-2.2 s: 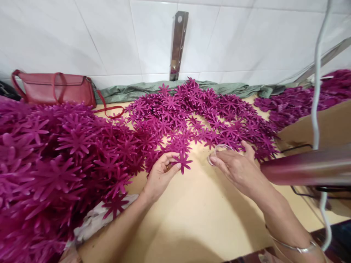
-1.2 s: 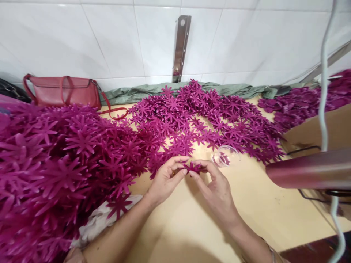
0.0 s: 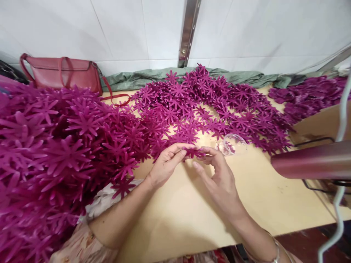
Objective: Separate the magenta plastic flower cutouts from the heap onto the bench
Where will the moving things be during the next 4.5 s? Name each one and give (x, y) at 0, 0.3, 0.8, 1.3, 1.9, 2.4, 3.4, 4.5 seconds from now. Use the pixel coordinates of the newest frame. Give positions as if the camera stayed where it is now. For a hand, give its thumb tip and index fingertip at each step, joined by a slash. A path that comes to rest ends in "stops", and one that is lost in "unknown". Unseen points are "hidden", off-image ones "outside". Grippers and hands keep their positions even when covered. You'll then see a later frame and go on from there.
stack of magenta flower cutouts: (192, 153) (183, 149) (190, 151) (177, 140) (191, 147) (191, 148) (174, 136) (183, 140)
magenta flower cutout: hidden (198, 149) (190, 156) (182, 164) stops
magenta flower cutout: hidden hidden hidden hidden hidden hidden (199, 151) (190, 158)
left hand: (189, 151)/(195, 147) (183, 145)/(187, 144) (191, 152)/(190, 150) (175, 140)/(172, 142) (192, 152)/(189, 152) (191, 149)/(187, 153) (180, 142)/(174, 137) (182, 142)/(181, 143)
right hand: (196, 162)/(201, 149) (204, 155)/(198, 154) (196, 151)/(194, 150) (206, 146)/(205, 147) (192, 153)/(194, 147) (197, 151)/(197, 150) (192, 149)/(194, 156) (193, 154)/(195, 148)

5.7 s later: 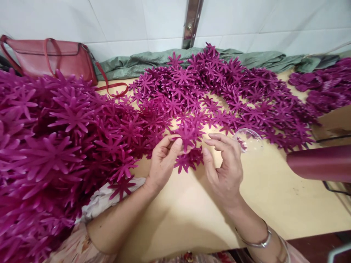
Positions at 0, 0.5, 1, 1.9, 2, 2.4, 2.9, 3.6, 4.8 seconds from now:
stack of magenta flower cutouts: (186, 137) (196, 148) (189, 142) (196, 146) (196, 146) (186, 138) (184, 137) (196, 146) (178, 135)
left hand: (183, 138)/(184, 140) (196, 149)/(194, 151) (186, 141)/(182, 146) (196, 150)/(194, 150) (195, 150)/(194, 151) (183, 138)/(180, 142) (183, 137)/(180, 141) (192, 145)/(191, 148) (174, 132)/(170, 137)
right hand: (203, 149)/(203, 141) (201, 150)/(199, 150) (211, 144)/(211, 147) (200, 150)/(199, 151) (201, 149)/(199, 152) (210, 143)/(209, 148) (197, 151)/(197, 148) (201, 147)/(201, 152) (229, 132)/(210, 131)

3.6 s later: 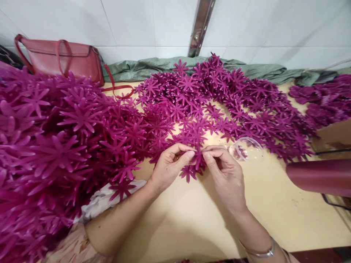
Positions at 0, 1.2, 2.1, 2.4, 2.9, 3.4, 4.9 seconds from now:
stack of magenta flower cutouts: (198, 152) (182, 140) (197, 154) (182, 140) (198, 154) (183, 140) (189, 145)
magenta flower cutout: hidden (211, 144) (209, 157) hidden hidden hidden hidden
left hand: (195, 150)/(193, 154) (178, 137)/(174, 141) (196, 156)/(196, 152) (178, 139)/(176, 142) (196, 156)/(193, 158) (179, 139)/(178, 143) (184, 145)/(182, 146)
right hand: (204, 153)/(203, 158) (231, 140)/(213, 138) (199, 154)/(207, 161) (201, 153)/(204, 161) (201, 154)/(201, 157) (206, 152)/(204, 155) (200, 156)/(207, 148)

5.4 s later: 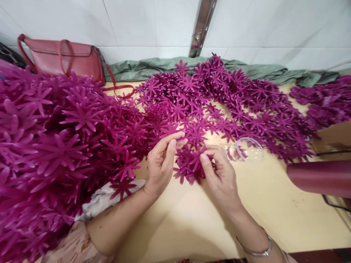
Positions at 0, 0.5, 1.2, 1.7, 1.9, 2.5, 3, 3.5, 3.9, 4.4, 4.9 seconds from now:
bunch of magenta flower cutouts: (189, 166) (189, 166) (189, 166) (189, 166) (189, 166) (189, 166) (189, 166) (189, 166) (189, 166) (197, 162) (180, 149)
left hand: (175, 142)/(182, 134) (179, 143)/(183, 137) (187, 144)/(179, 141) (188, 144)/(183, 143) (177, 138)/(173, 137) (181, 140)/(173, 136) (189, 144)/(181, 142) (184, 141)/(178, 137) (183, 144)/(180, 139) (209, 178)/(211, 169) (200, 171)/(199, 166)
right hand: (200, 155)/(199, 159) (203, 154)/(203, 144) (186, 146)/(186, 138) (201, 139)/(202, 139) (202, 140)/(202, 140) (196, 149)/(189, 143) (209, 140)/(207, 139) (192, 147)/(191, 141) (202, 143)/(202, 132) (207, 136)/(201, 126) (193, 145)/(183, 141)

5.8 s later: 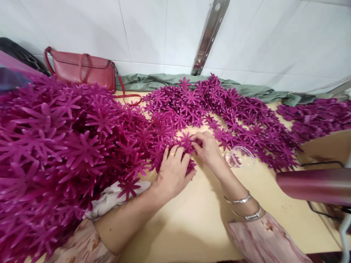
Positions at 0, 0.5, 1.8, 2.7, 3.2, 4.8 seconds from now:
bunch of magenta flower cutouts: (181, 155) (170, 149) (166, 149) (184, 157) (181, 157) (171, 153)
left hand: (194, 168)/(188, 159) (185, 160)/(179, 154) (182, 155)/(171, 149) (195, 159)/(194, 143) (170, 138)/(170, 130) unknown
right hand: (193, 142)/(189, 141) (174, 135)/(173, 131) (191, 132)/(192, 130) (215, 135)/(212, 132) (202, 154)/(200, 152) (189, 153)/(180, 144)

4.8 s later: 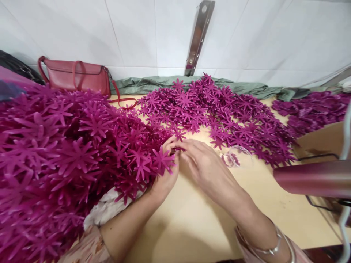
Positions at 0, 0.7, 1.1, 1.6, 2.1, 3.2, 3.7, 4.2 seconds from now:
bunch of magenta flower cutouts: (163, 155) (156, 146) (154, 145) (152, 147) (155, 157) (146, 156) (137, 152) (141, 156)
right hand: (184, 154)/(174, 145) (168, 127)/(155, 123) (161, 123)/(156, 122) (172, 124)/(167, 122) (198, 165)/(190, 156) (132, 152)/(118, 142) (132, 136)/(119, 139) (172, 139)/(157, 125)

